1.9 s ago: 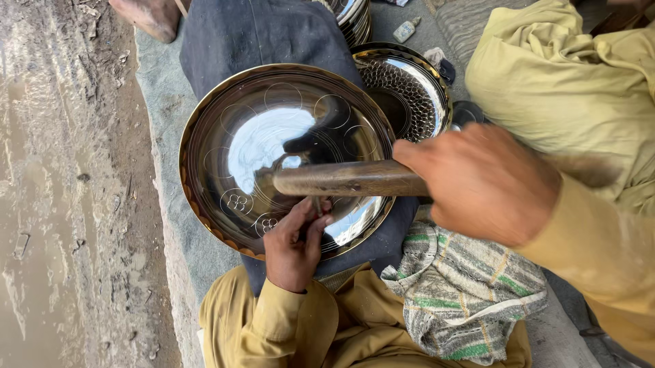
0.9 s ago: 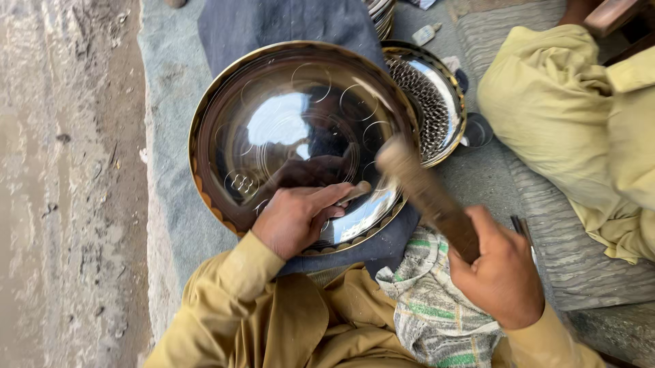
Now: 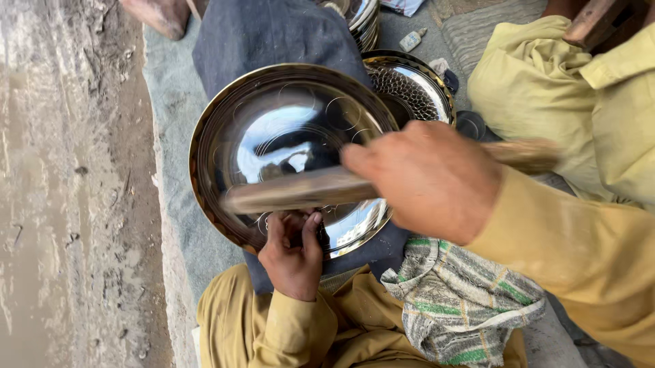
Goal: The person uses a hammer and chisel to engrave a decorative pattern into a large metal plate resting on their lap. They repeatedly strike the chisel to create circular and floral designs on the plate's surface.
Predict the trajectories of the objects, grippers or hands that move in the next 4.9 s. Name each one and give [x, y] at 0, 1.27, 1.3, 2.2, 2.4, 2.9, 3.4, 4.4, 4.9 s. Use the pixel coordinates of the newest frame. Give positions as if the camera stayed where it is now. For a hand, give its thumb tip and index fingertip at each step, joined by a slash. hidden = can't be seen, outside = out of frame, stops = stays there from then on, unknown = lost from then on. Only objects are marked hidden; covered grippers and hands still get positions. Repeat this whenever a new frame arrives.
wooden mallet stick: [389, 178] [444, 214] [449, 220] [382, 171] [360, 171] [353, 158] [316, 157] [462, 259] [446, 249]
small metal chisel: [291, 216] [349, 199] [350, 200] [281, 210] hidden hidden hidden [353, 205] [336, 192]
left hand: [313, 216]/[298, 214] [334, 217]/[353, 189] [333, 217]/[354, 189] [306, 208]/[289, 212] [300, 215]/[279, 215] [307, 218]/[279, 220] [309, 221]/[272, 211] [343, 221]/[359, 195] [340, 213]/[337, 179]
right hand: [388, 181]/[366, 161] [444, 227]/[455, 196] [443, 232]/[459, 203] [371, 177]/[363, 163] [338, 206]/[343, 185] [297, 220]/[308, 202] [292, 210]/[304, 189] [449, 262]/[474, 237] [431, 264]/[449, 232]

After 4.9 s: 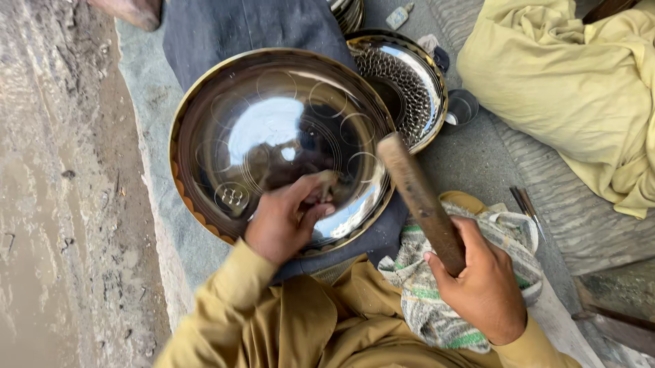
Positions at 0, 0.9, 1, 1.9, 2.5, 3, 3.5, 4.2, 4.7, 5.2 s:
wooden mallet stick: [442, 237] [345, 152] [364, 140] [397, 161] [451, 175] [446, 204] [368, 155] [375, 140] [469, 183] [429, 167]
small metal chisel: [325, 187] [277, 211] [279, 209] [228, 227] [332, 180] [330, 191] [281, 204] [279, 178] [329, 178] [312, 180]
large shiny gold-rimmed metal plate: [283, 152] [284, 156] [281, 158] [294, 161] [280, 167] [281, 162] [279, 163] [276, 163] [281, 160] [282, 154]
left hand: [331, 209]/[325, 174] [310, 211]/[290, 206] [311, 210]/[291, 208] [261, 243]/[236, 214] [338, 203]/[332, 163] [336, 199]/[336, 171] [307, 204]/[290, 201] [306, 195]/[283, 159] [331, 197]/[335, 164] [321, 191]/[315, 174]
right hand: [428, 254]/[444, 220] [346, 160]/[330, 128] [378, 141]/[340, 107] [385, 186]/[394, 152] [426, 194]/[453, 153] [456, 218]/[445, 188] [387, 160]/[362, 138] [387, 138]/[364, 111] [467, 197]/[482, 163] [435, 181]/[417, 143]

